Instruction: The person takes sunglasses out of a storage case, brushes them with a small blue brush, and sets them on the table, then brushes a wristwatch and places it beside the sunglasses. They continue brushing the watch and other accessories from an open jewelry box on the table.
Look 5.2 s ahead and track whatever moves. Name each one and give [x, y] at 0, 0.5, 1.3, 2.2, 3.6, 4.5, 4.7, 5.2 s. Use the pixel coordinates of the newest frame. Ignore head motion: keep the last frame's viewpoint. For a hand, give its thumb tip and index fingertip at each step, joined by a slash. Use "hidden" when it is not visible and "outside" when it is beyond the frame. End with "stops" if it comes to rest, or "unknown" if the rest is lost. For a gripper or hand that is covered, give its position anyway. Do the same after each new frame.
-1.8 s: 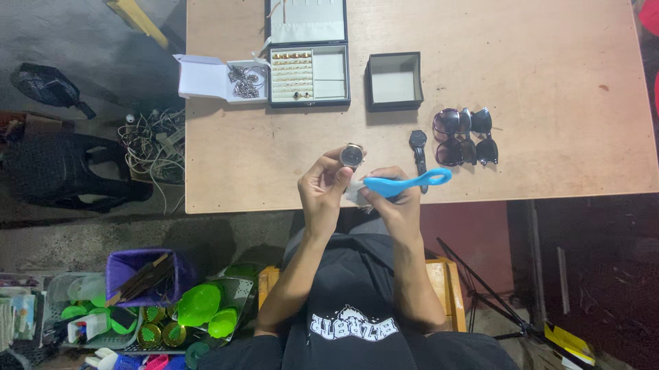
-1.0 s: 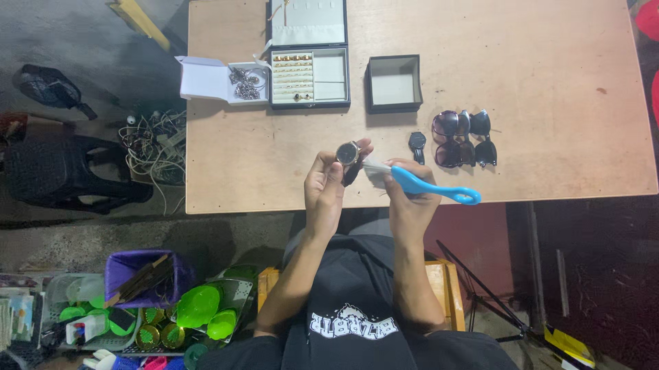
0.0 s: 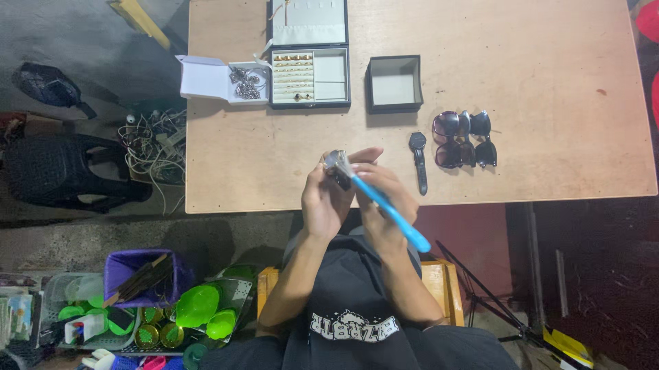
round metal-cased wristwatch with dark strap: [338, 168] [332, 158] [338, 147] [334, 142] [360, 178] [350, 182] [358, 179] [359, 175]
small blue brush: [381, 202] [394, 211] [391, 168] [359, 152] stops
left hand: [316, 162]/[349, 156] [319, 163]/[338, 150] [340, 159]/[338, 147] [327, 154]/[334, 147] [358, 185]/[360, 169] [350, 182]/[341, 165] [352, 182]/[351, 163] [356, 185]/[349, 165]
right hand: [354, 186]/[364, 177] [365, 190]/[376, 174] [368, 173]/[378, 165] [354, 172]/[365, 147] [361, 190]/[361, 168] [354, 193]/[361, 173] [353, 190]/[362, 168] [364, 186]/[372, 166]

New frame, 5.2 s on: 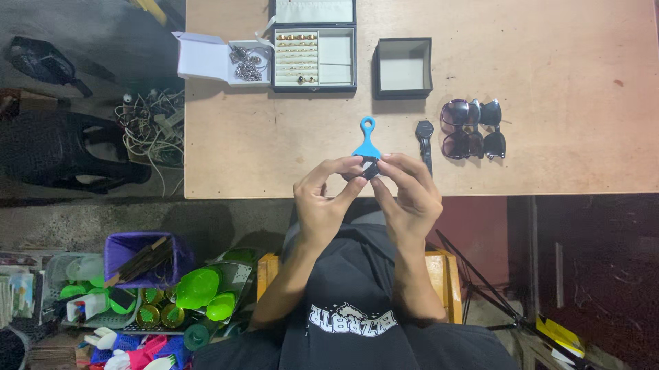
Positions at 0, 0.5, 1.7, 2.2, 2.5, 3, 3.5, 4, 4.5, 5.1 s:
round metal-cased wristwatch with dark strap: [367, 170] [370, 171] [369, 175] [367, 180] [376, 181] [383, 177] [359, 175] [338, 158] [337, 156] [342, 159]
small blue brush: [367, 146] [367, 146] [367, 146] [367, 146] [367, 146] [367, 146] [367, 146] [363, 147] [402, 141] [365, 170]
left hand: [363, 180]/[357, 159] [372, 185]/[368, 167] [377, 174]/[367, 164] [372, 180]/[366, 165] [366, 175]/[362, 163] [366, 187]/[369, 163] [363, 191]/[365, 163] [348, 171]/[345, 143] [345, 168]/[343, 142] [353, 171]/[348, 142]
right hand: [372, 181]/[382, 161] [382, 181]/[390, 168] [391, 183]/[397, 167] [380, 187]/[383, 166] [392, 182]/[396, 167] [413, 171]/[414, 156] [378, 153]/[371, 145] [360, 166]/[380, 142] [385, 150]/[398, 131] [361, 174]/[357, 155]

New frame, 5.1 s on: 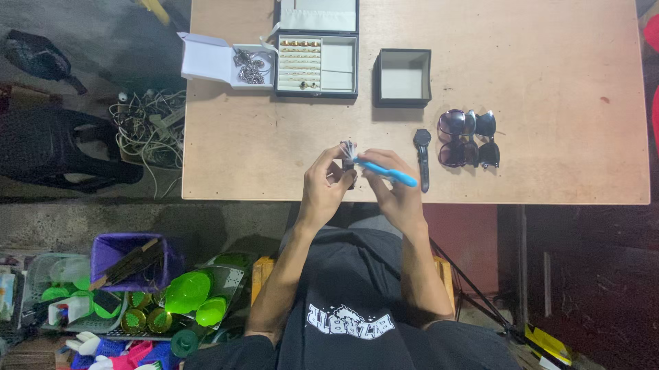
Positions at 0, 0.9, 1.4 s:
round metal-cased wristwatch with dark strap: [347, 161] [368, 173] [372, 184]
small blue brush: [379, 169] [448, 168] [447, 171]
left hand: [357, 173]/[353, 144] [367, 188]/[368, 180] [371, 196]/[368, 191]
right hand: [366, 176]/[363, 157] [408, 170]/[415, 152] [395, 172]/[401, 155]

